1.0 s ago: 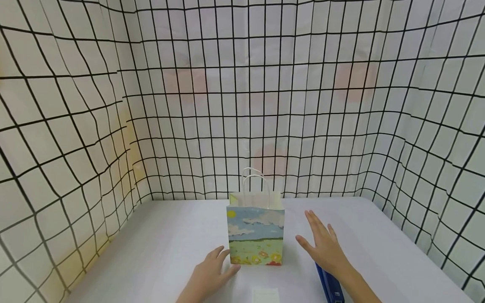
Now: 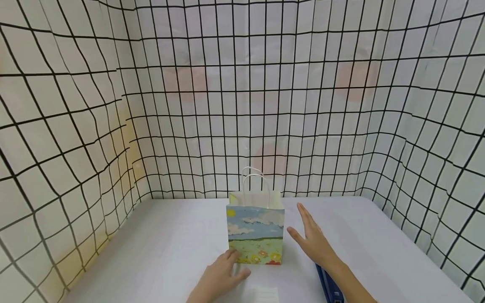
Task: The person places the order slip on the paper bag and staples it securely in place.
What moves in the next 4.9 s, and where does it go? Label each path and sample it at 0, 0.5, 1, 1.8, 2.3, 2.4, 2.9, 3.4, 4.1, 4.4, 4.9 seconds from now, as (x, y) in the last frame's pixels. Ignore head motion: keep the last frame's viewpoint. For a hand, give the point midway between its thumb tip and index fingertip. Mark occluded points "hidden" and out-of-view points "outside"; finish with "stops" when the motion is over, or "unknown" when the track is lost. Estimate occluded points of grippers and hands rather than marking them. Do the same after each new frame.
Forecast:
white lined order slip: (265, 296) (265, 296) (265, 296) (265, 296) (265, 296) (265, 296) (265, 294) (264, 294) (265, 293) (263, 291) (259, 280)
left hand: (248, 261) (256, 266) (262, 271) (268, 279) (261, 284) (261, 284) (261, 286) (263, 289) (265, 283) (266, 276) (261, 257)
right hand: (296, 214) (292, 209) (287, 207) (282, 201) (281, 199) stops

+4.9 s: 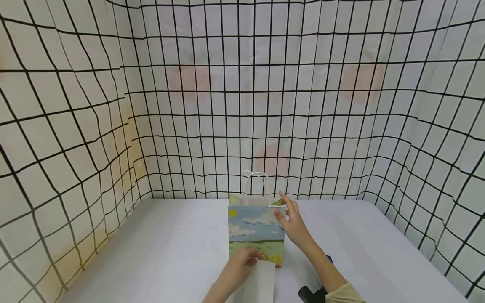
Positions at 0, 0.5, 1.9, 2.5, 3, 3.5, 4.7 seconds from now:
white lined order slip: (260, 284) (263, 264) (259, 237) (256, 233) stops
left hand: (262, 260) (259, 240) (257, 220) (253, 212) (253, 208) (253, 208) (246, 202)
right hand: (280, 200) (277, 203) (276, 208) (274, 207) (272, 209) stops

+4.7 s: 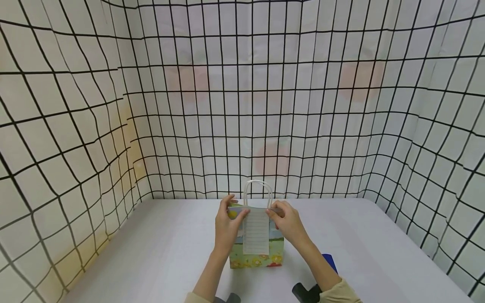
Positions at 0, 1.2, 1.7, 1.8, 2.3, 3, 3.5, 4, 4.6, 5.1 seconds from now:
left hand: (246, 202) (251, 209) stops
right hand: (270, 211) (271, 212) (271, 212) (271, 212) (270, 212) (273, 209) (281, 207) (298, 214) (315, 232) (330, 250)

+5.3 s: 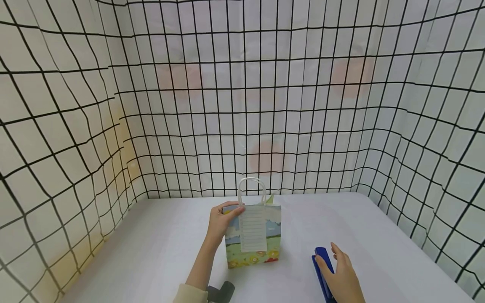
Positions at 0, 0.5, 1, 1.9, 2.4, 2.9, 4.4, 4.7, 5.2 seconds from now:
blue stapler: (326, 274) (326, 274) (327, 274) (327, 273) (327, 267) (324, 261) (325, 245) (324, 242) (318, 237)
right hand: (327, 248) (329, 260) (328, 274) (331, 281) (332, 274) (327, 264) (335, 240) (333, 237) (329, 233)

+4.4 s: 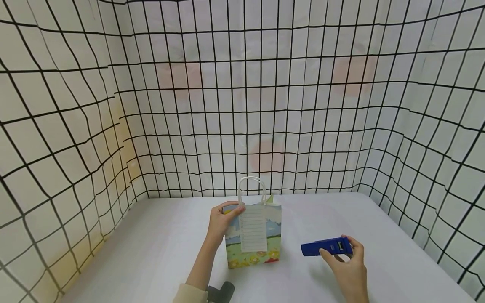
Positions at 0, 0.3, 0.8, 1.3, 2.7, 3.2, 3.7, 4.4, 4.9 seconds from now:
blue stapler: (327, 247) (326, 244) (320, 239) (326, 235) (305, 210) (304, 201) (299, 191) (292, 182) (287, 175)
right hand: (336, 241) (334, 238) (330, 233) (346, 228) (309, 205) (305, 195) (299, 185) (290, 177) (285, 172)

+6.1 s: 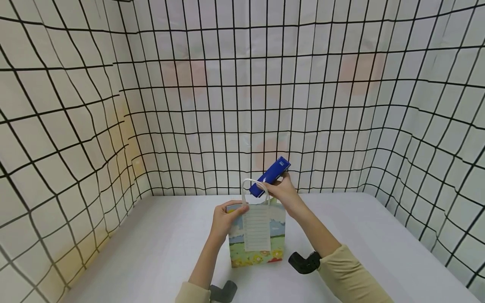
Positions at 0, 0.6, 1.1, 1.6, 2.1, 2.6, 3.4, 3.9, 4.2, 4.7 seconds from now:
blue stapler: (270, 177) (264, 181) (261, 185) (259, 188) (257, 191) stops
right hand: (271, 177) (266, 181) (263, 184) (261, 187) (258, 190) stops

